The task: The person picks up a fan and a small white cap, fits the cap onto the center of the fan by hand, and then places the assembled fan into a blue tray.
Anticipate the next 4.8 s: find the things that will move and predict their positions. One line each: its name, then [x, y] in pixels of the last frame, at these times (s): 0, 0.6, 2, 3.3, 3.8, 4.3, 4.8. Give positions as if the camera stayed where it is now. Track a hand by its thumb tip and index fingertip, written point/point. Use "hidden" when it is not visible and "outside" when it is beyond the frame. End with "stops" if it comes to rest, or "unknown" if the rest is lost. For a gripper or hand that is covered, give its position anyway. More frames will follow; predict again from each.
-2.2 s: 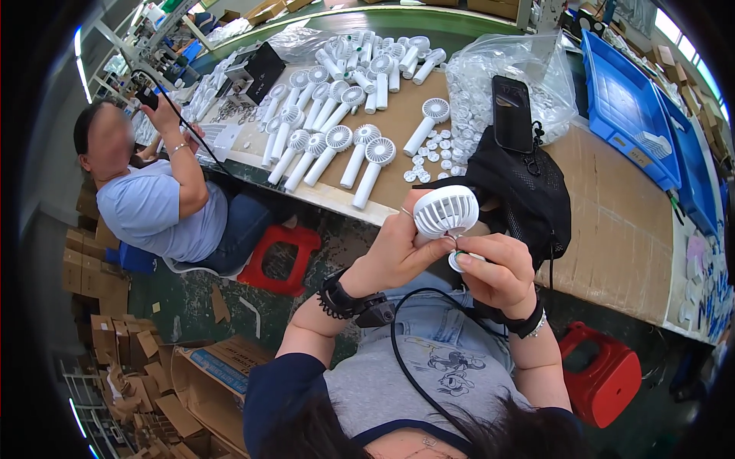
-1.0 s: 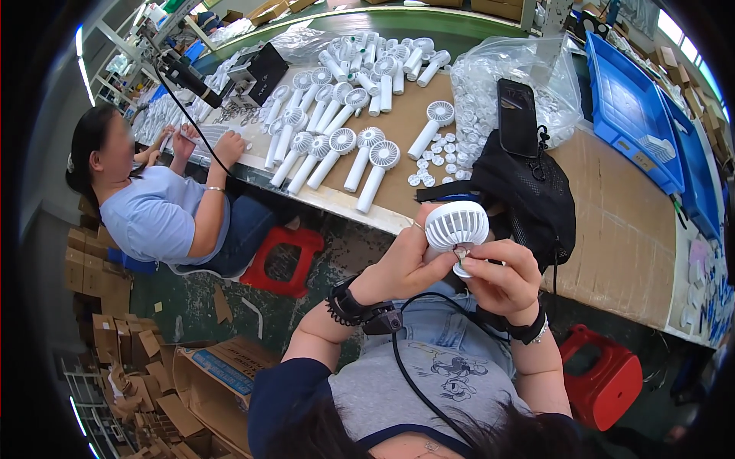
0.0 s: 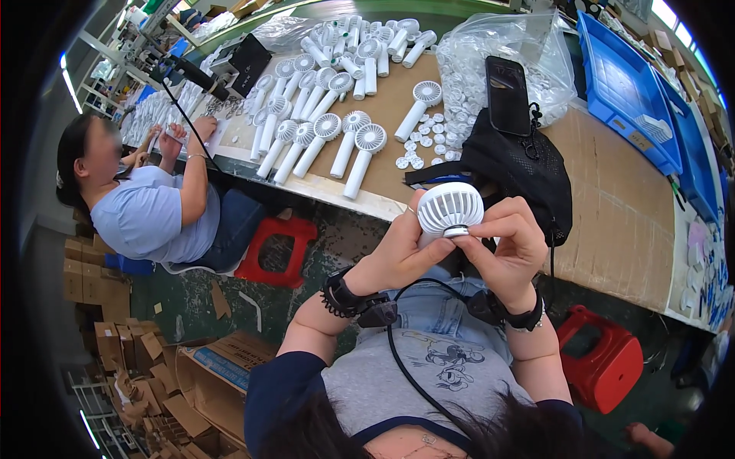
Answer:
white handheld fan: [449, 210] [452, 212] [457, 192] [451, 215] stops
small round white cap: [456, 232] [451, 248] [468, 218] [455, 250] [457, 255] [455, 251] [459, 240]
left hand: [451, 243]/[452, 202] [451, 246]/[455, 200] [459, 221]/[453, 191] [452, 259]/[454, 198] [460, 263]/[456, 204] [459, 267]/[455, 205] [456, 251]/[455, 203]
right hand: [460, 238]/[476, 231] [453, 258]/[464, 253] [476, 221]/[472, 217] [456, 253]/[467, 245] [459, 258]/[466, 254] [458, 255]/[465, 248] [462, 244]/[472, 233]

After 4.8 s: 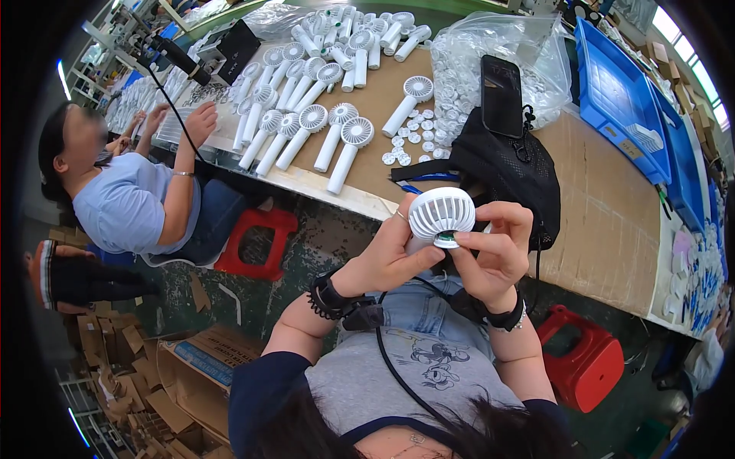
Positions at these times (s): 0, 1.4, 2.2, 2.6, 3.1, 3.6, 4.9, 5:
white handheld fan: [440, 215] [437, 203] [434, 203] [432, 207] [433, 204] [439, 204] [460, 199] [459, 201]
small round white cap: [446, 242] [443, 223] [440, 223] [440, 229] [438, 225] [443, 222] hidden hidden
left hand: [443, 253]/[443, 204] [436, 229]/[436, 192] [434, 229]/[436, 191] [434, 235]/[432, 192] [434, 234]/[434, 193] [435, 230]/[437, 191] [459, 219]/[462, 199] [457, 217]/[462, 199]
right hand: [449, 246]/[460, 236] [452, 231]/[467, 229] [451, 230]/[463, 229] [449, 236]/[462, 230] [451, 231]/[462, 225] [455, 218]/[468, 190] [473, 213]/[475, 185] [472, 213]/[475, 186]

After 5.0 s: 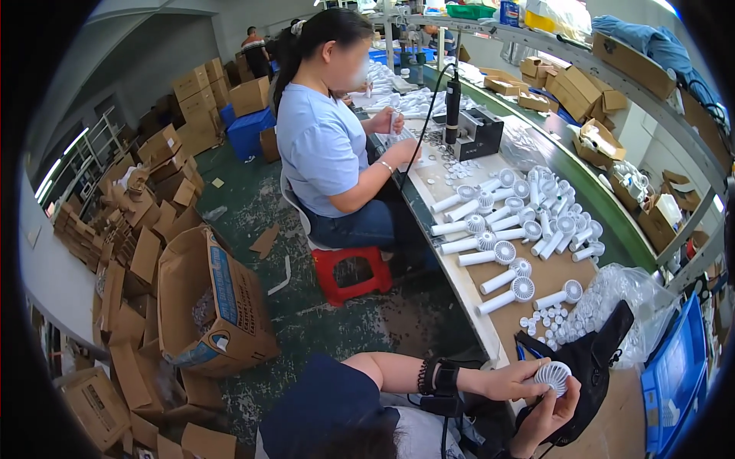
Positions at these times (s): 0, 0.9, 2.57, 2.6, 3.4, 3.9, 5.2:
white handheld fan: [551, 379] [548, 375] [531, 383] [531, 383] [521, 395] [522, 396] [532, 401]
left hand: [544, 387]/[550, 379] [537, 387]/[544, 373] [518, 387]/[535, 368] [518, 388]/[536, 368] [504, 407]/[534, 384] [499, 405]/[521, 385] [502, 401]/[536, 382]
right hand: [552, 391]/[567, 377] [544, 389]/[566, 369] [521, 395]/[545, 370] [520, 395]/[544, 371] [512, 408]/[540, 385] [518, 409]/[543, 386] [526, 410]/[546, 391]

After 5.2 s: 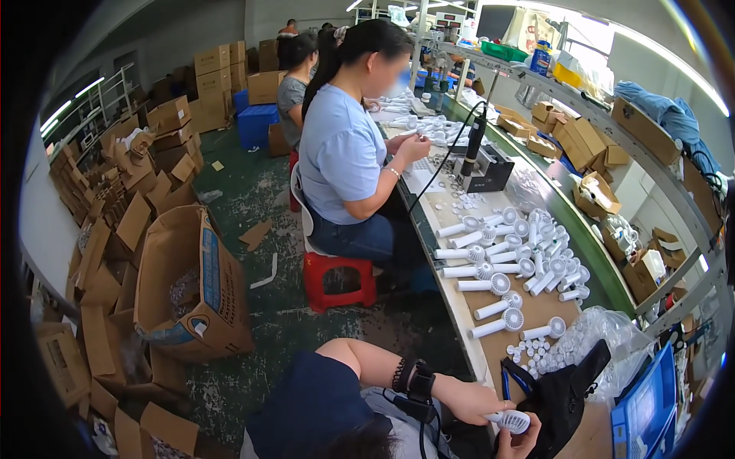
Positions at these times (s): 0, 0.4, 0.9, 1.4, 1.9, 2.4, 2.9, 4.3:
white handheld fan: [512, 421] [518, 425] [519, 427] [507, 429] [493, 427] [506, 423] [506, 422] [519, 365]
left hand: [484, 419]/[518, 404] [488, 424]/[516, 410] [491, 430]/[523, 416] [481, 430]/[510, 418] [471, 426]/[500, 415] [484, 429]/[512, 416] [482, 428]/[510, 416] [513, 353]/[511, 387]
right hand: [506, 429]/[526, 414] [512, 431]/[532, 417] [512, 433]/[535, 416] [502, 436]/[521, 420] [487, 434]/[507, 420] [494, 435]/[526, 412] [494, 436]/[526, 411] [513, 418]/[544, 399]

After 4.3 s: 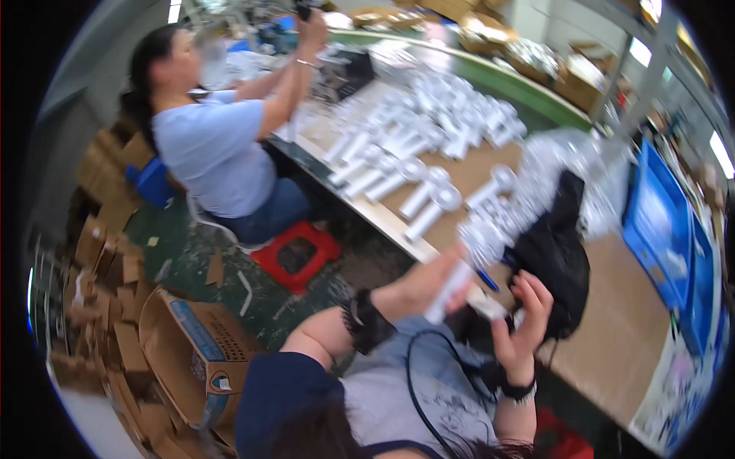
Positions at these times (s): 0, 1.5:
white handheld fan: [473, 252] [495, 291]
left hand: [457, 243]/[479, 281] [484, 306]/[485, 292]
right hand: [500, 315]/[523, 280] [496, 310]/[506, 269]

